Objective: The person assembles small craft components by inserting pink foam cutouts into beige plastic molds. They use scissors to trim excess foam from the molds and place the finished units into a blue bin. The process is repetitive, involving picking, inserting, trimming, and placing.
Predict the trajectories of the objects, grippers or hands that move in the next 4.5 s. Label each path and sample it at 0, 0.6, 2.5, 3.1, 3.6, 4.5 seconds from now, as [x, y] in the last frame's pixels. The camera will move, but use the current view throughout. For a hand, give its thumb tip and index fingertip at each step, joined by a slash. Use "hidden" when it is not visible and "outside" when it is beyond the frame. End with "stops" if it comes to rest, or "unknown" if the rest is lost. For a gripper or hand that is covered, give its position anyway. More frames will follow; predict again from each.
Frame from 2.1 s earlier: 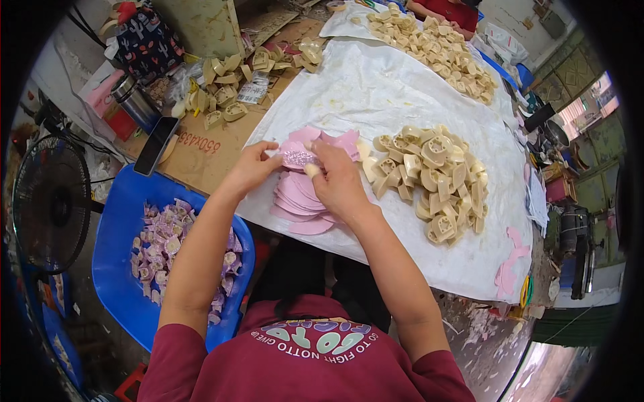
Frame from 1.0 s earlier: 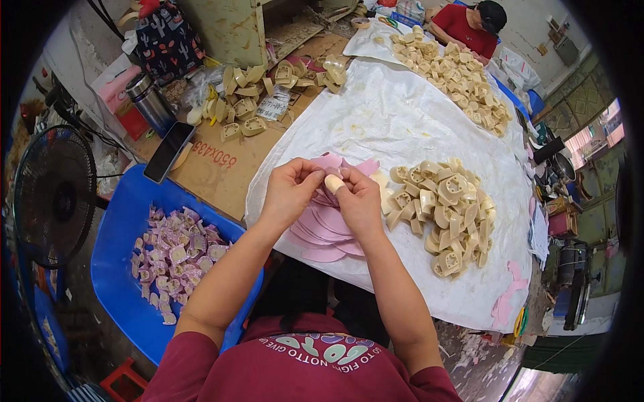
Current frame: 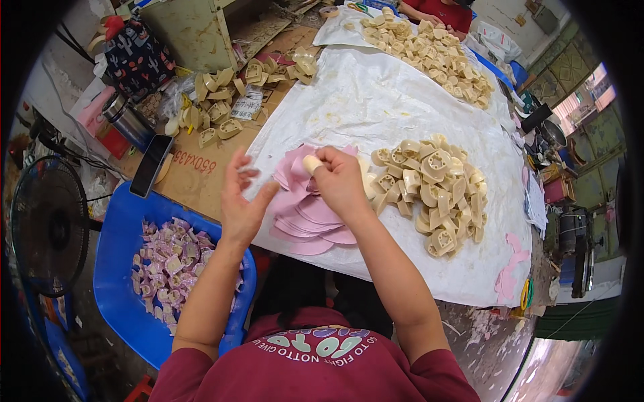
pink glitter foam cutout: [300, 169] [316, 178] [362, 241] [374, 214] [394, 197] [367, 234]
beige plastic mold: hidden hidden hidden [428, 243] [409, 247] [387, 268]
pink glitter foam cutout: hidden [277, 193] [298, 191] stops
left hand: [275, 185]/[248, 151] [266, 189]/[257, 169] [362, 246]/[368, 230] [370, 205]/[383, 198] [395, 196]/[400, 188] [356, 230]/[383, 213]
right hand: [309, 162]/[307, 164] [328, 157]/[326, 157] [372, 229]/[368, 230] [419, 254]/[437, 240] [402, 264]/[419, 238] [386, 270]/[408, 254]

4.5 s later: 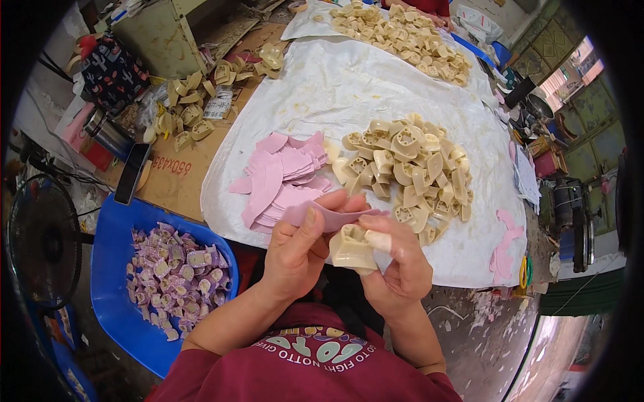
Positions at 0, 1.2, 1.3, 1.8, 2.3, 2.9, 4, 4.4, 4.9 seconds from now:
pink glitter foam cutout: [327, 215] [325, 209] [326, 209] [339, 203] [346, 211] [341, 228] [319, 220] [352, 215] [370, 231]
beige plastic mold: [352, 249] [357, 246] [358, 246] [356, 221] [357, 222] [350, 239] [352, 227] [329, 217] [354, 238]
right hand: [354, 252]/[371, 232] [357, 248]/[379, 235] [358, 248]/[379, 235] [373, 233]/[378, 217] [365, 236]/[370, 224] [368, 248]/[371, 237] [347, 239]/[357, 230] [351, 243]/[380, 194] [388, 237]/[371, 223]

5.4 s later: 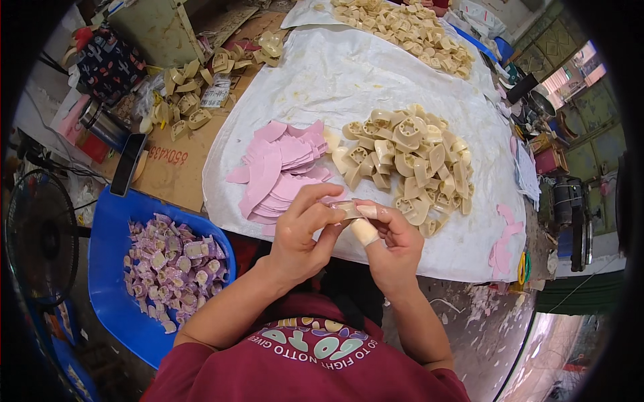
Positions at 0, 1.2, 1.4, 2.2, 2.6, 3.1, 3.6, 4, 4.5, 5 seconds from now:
pink glitter foam cutout: [352, 204] [349, 202] [334, 219] [338, 209] [342, 214] [337, 209] [349, 237] [348, 234] [359, 218] [360, 200]
beige plastic mold: [346, 211] [358, 203] [336, 207] [337, 206] [339, 212] [339, 209] [351, 232] [349, 234] [359, 225] [360, 206]
left hand: [340, 220]/[342, 216] [341, 211]/[343, 186] [321, 192]/[343, 179] [331, 190]/[333, 164] [334, 201]/[333, 165] [345, 231]/[327, 160] [335, 239]/[368, 194] [332, 243]/[347, 217] [357, 239]/[350, 210] [366, 219]/[348, 195]
right hand: [358, 229]/[360, 207] [367, 219]/[371, 209] [349, 237]/[359, 210] [335, 224]/[332, 190] [331, 234]/[335, 193] [350, 222]/[336, 191] [364, 212]/[352, 209] [359, 225]/[353, 218] [378, 211]/[369, 205] [383, 193]/[372, 183]

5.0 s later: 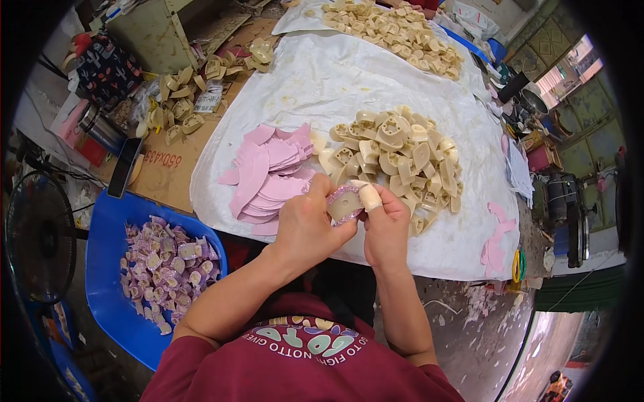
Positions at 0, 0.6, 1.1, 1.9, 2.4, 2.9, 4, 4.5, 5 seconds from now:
pink glitter foam cutout: [344, 199] [335, 199] [337, 190] [290, 227] hidden hidden hidden hidden hidden
beige plastic mold: [345, 205] [335, 205] [337, 190] [287, 237] hidden hidden hidden hidden hidden
left hand: [351, 217]/[332, 194] [348, 213]/[323, 195] [332, 200]/[325, 168] [272, 195]/[286, 183] [136, 235]/[119, 224] [137, 210]/[120, 195] unknown
right hand: [367, 192]/[356, 183] [350, 206]/[341, 187] [354, 199]/[336, 204] [310, 217]/[288, 235] unknown

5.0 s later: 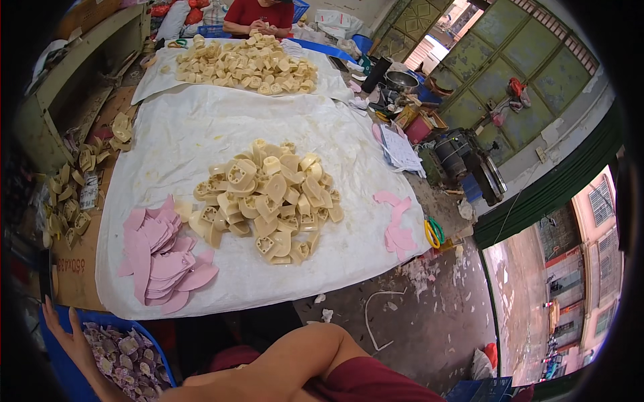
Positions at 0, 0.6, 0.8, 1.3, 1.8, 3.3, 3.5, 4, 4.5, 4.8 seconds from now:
pink glitter foam cutout: [139, 258] [139, 258] [139, 258] [133, 257] [135, 264] [222, 268] [217, 259] [220, 220] [219, 216] [196, 210]
beige plastic mold: hidden hidden hidden hidden hidden [270, 248] [267, 258] [238, 252] [238, 263] [222, 267]
beige plastic mold: hidden hidden hidden hidden hidden hidden hidden [245, 244] [275, 260] [275, 260]
left hand: [64, 307]/[45, 294] [80, 308]/[62, 285] [126, 294]/[110, 270] [128, 287]/[128, 284] [131, 282]/[130, 275] [206, 266]/[219, 254] [202, 256]/[216, 239] [210, 226]/[235, 229] [208, 220]/[227, 223] [178, 224]/[208, 225]

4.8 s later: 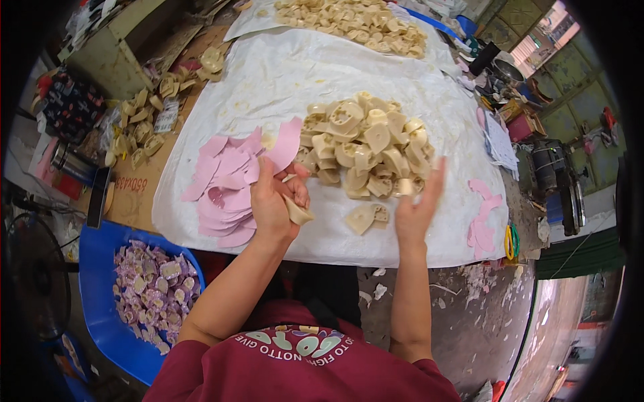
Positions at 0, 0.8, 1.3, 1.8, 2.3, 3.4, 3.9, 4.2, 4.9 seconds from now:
pink glitter foam cutout: [282, 147] [233, 164] [248, 190] [246, 202] [252, 203] hidden [288, 215] [268, 207] [284, 214]
beige plastic mold: [297, 211] [258, 225] [274, 227] [283, 229] [282, 218] [296, 228] [302, 206] [295, 210] [275, 216]
left hand: [259, 157]/[292, 164] [213, 173]/[238, 142] [235, 179]/[256, 167] [249, 197]/[278, 184] [255, 205]/[276, 195] [297, 220]/[300, 194] [277, 215]/[289, 206] [278, 212]/[276, 210] [267, 224]/[264, 214]
right hand: [410, 186]/[435, 157] [276, 225]/[284, 195] [277, 245]/[285, 214] [292, 235]/[296, 215] [298, 227]/[298, 210] [310, 232]/[302, 217] [301, 218]/[307, 204] [298, 221]/[302, 211] [295, 228]/[307, 185]

